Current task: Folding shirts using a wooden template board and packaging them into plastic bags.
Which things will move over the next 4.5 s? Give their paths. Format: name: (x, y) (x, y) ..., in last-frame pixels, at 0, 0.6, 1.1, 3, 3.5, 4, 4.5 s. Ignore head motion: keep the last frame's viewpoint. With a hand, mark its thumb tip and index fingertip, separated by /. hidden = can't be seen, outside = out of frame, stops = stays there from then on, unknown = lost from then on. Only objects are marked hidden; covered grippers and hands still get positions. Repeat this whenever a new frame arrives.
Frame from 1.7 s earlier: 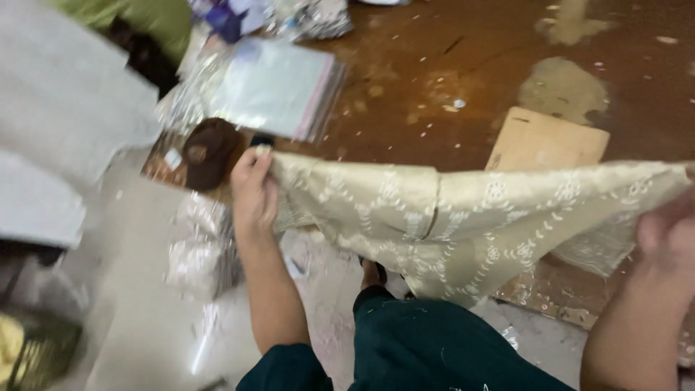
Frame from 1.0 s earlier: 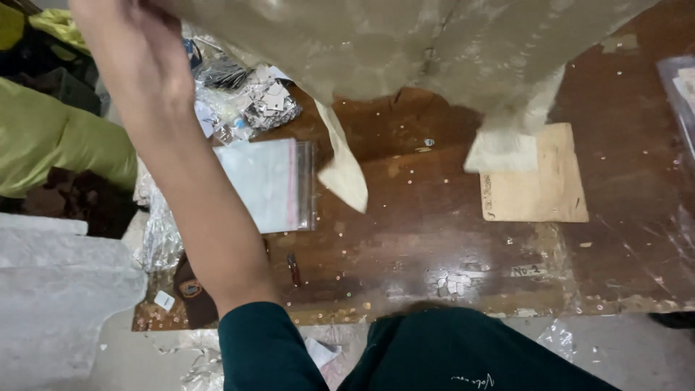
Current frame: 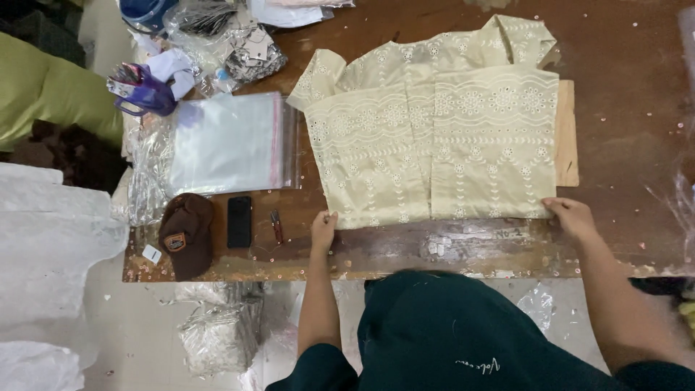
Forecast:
cream embroidered shirt: (432, 133) (441, 142) stops
wooden template board: (565, 136) (565, 136) (565, 136) hidden (421, 72) (415, 69) (427, 55)
left hand: (335, 213)/(334, 219) (336, 230)/(333, 238) (378, 209)/(381, 207) (423, 219)/(426, 196) (426, 213)/(429, 190) (364, 205)/(353, 191) (350, 217)/(346, 210)
right hand: (546, 202)/(542, 201) (551, 231)/(549, 232) (588, 183)/(588, 178) unknown

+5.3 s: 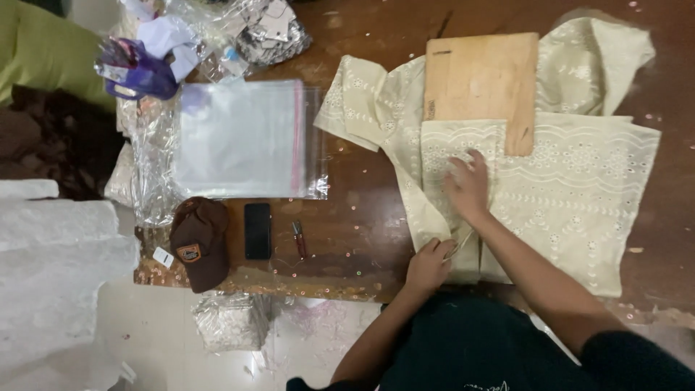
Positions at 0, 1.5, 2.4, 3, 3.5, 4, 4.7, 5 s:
cream embroidered shirt: (510, 174) (528, 170) (524, 165) (527, 165) (534, 175) (528, 183) (528, 163) (528, 163)
left hand: (448, 262)/(454, 247) (453, 288)/(456, 268) (484, 274)/(491, 253) (492, 276)/(493, 253) (499, 286)/(502, 261) (482, 253)/(473, 230) (484, 238)/(481, 212) (482, 232)/(477, 208)
right hand: (445, 172)/(450, 159) (490, 269)/(492, 269) (417, 158)/(422, 149) (649, 177)/(670, 176) (684, 178)/(687, 180) (530, 264)/(518, 250) (421, 90)/(424, 66) (422, 72)/(429, 48)

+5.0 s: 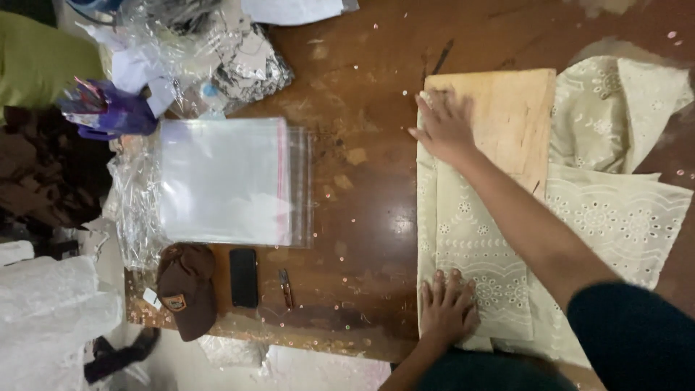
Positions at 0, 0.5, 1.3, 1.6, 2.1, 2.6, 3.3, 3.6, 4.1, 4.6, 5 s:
cream embroidered shirt: (532, 217) (535, 241) (520, 259) (521, 256) (530, 246) (522, 235) (481, 236) (475, 242) (468, 234) (475, 238) (477, 222)
left hand: (476, 310)/(473, 280) (483, 325)/(477, 295) (460, 363)/(462, 350) (461, 351)/(460, 337) (555, 363)/(563, 343) (591, 351)/(581, 330) (480, 363)/(474, 347) (454, 357)/(448, 332) (355, 227)/(339, 212) (307, 198)/(310, 199) (337, 230)/(325, 217)
right hand: (414, 129)/(425, 99) (644, 267)/(668, 276) (567, 271)/(575, 260) (449, 335)/(451, 287) (571, 312)/(568, 291) (637, 196)/(639, 182) (438, 322)/(429, 303) (486, 321)/(487, 302) (462, 324)/(464, 304) (464, 324)/(466, 303) (505, 266)/(517, 250)

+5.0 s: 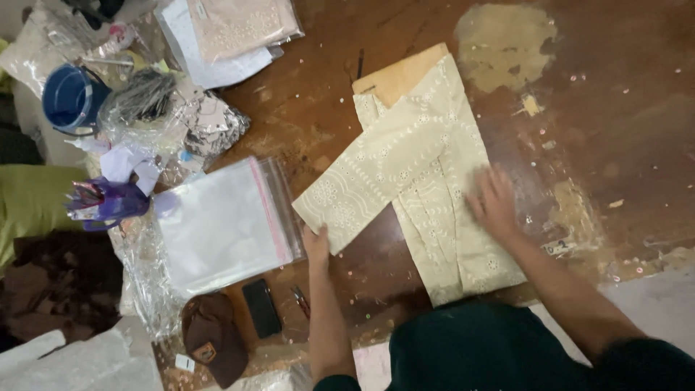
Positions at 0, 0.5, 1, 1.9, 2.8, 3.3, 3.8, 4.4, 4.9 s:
cream embroidered shirt: (440, 179) (418, 165) (422, 166) (433, 184) (428, 191) (427, 203) (419, 187) (419, 196) (421, 210)
wooden template board: (400, 76) (400, 76) (400, 76) (400, 76) (400, 76) (400, 76) (400, 76) (451, 240) (447, 267)
left hand: (321, 225)/(310, 220) (355, 154)/(336, 136) (497, 152)/(503, 127) (422, 275)/(399, 257) (403, 274)/(419, 258) (380, 232)/(388, 227) (371, 203)/(363, 206) (369, 245)/(365, 237) (383, 263)/(371, 248)
right hand: (465, 195)/(468, 178) (401, 189)/(400, 164) (423, 181)/(425, 164) (502, 249)/(504, 233) (482, 234)/(468, 221) (478, 195)/(479, 185) (454, 173)/(468, 170) (470, 182)/(473, 165) (479, 214)/(482, 209)

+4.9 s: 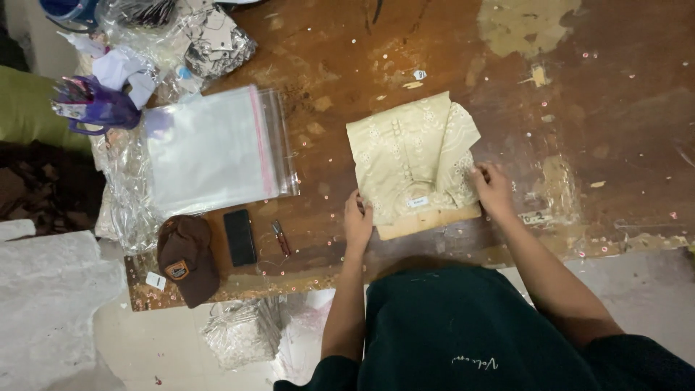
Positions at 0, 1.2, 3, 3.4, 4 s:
wooden template board: (428, 219) (432, 221) (500, 250) (592, 192) (577, 95)
left hand: (367, 205)/(358, 190) (375, 198)/(375, 198) (382, 192)/(376, 206) (385, 197)/(384, 203) (388, 204)/(380, 203)
right hand: (469, 167)/(472, 165) (466, 183)/(471, 180) (545, 288)/(534, 292) (619, 260)/(622, 254) (451, 157)/(463, 144)

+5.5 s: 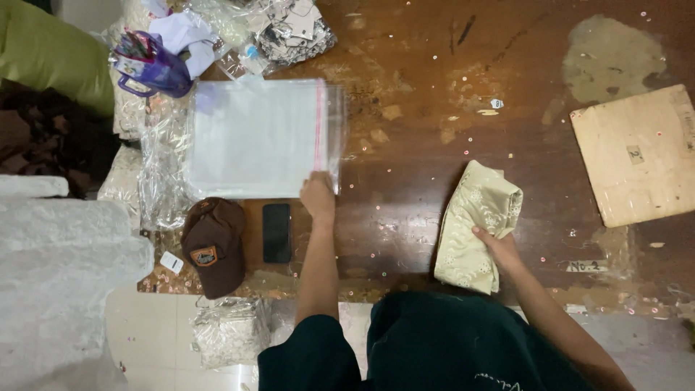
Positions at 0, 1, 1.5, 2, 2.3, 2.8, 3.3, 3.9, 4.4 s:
cream embroidered shirt: (476, 226) (572, 276) (574, 267) (514, 283) (501, 258) (484, 225) (496, 213) (482, 219) (477, 214)
clear plastic bag: (263, 138) (426, 211) (432, 210) (464, 217) (477, 216) (484, 218) (502, 220) (475, 213) (476, 208)
left hand: (328, 178)/(328, 181) (483, 267)/(483, 246) (490, 265)/(495, 245) (495, 258)/(505, 255) (530, 278)/(538, 268) (544, 290)/(546, 277) (562, 324)/(577, 308) (473, 256)/(459, 236) (465, 237)/(446, 220)
right hand: (468, 227)/(491, 223) (566, 279)/(569, 293) (569, 274)/(575, 277) (520, 294)/(516, 281) (503, 274)/(509, 266) (492, 254)/(494, 248) (490, 228)/(505, 219) (453, 279)/(452, 248) (501, 243)/(514, 228)

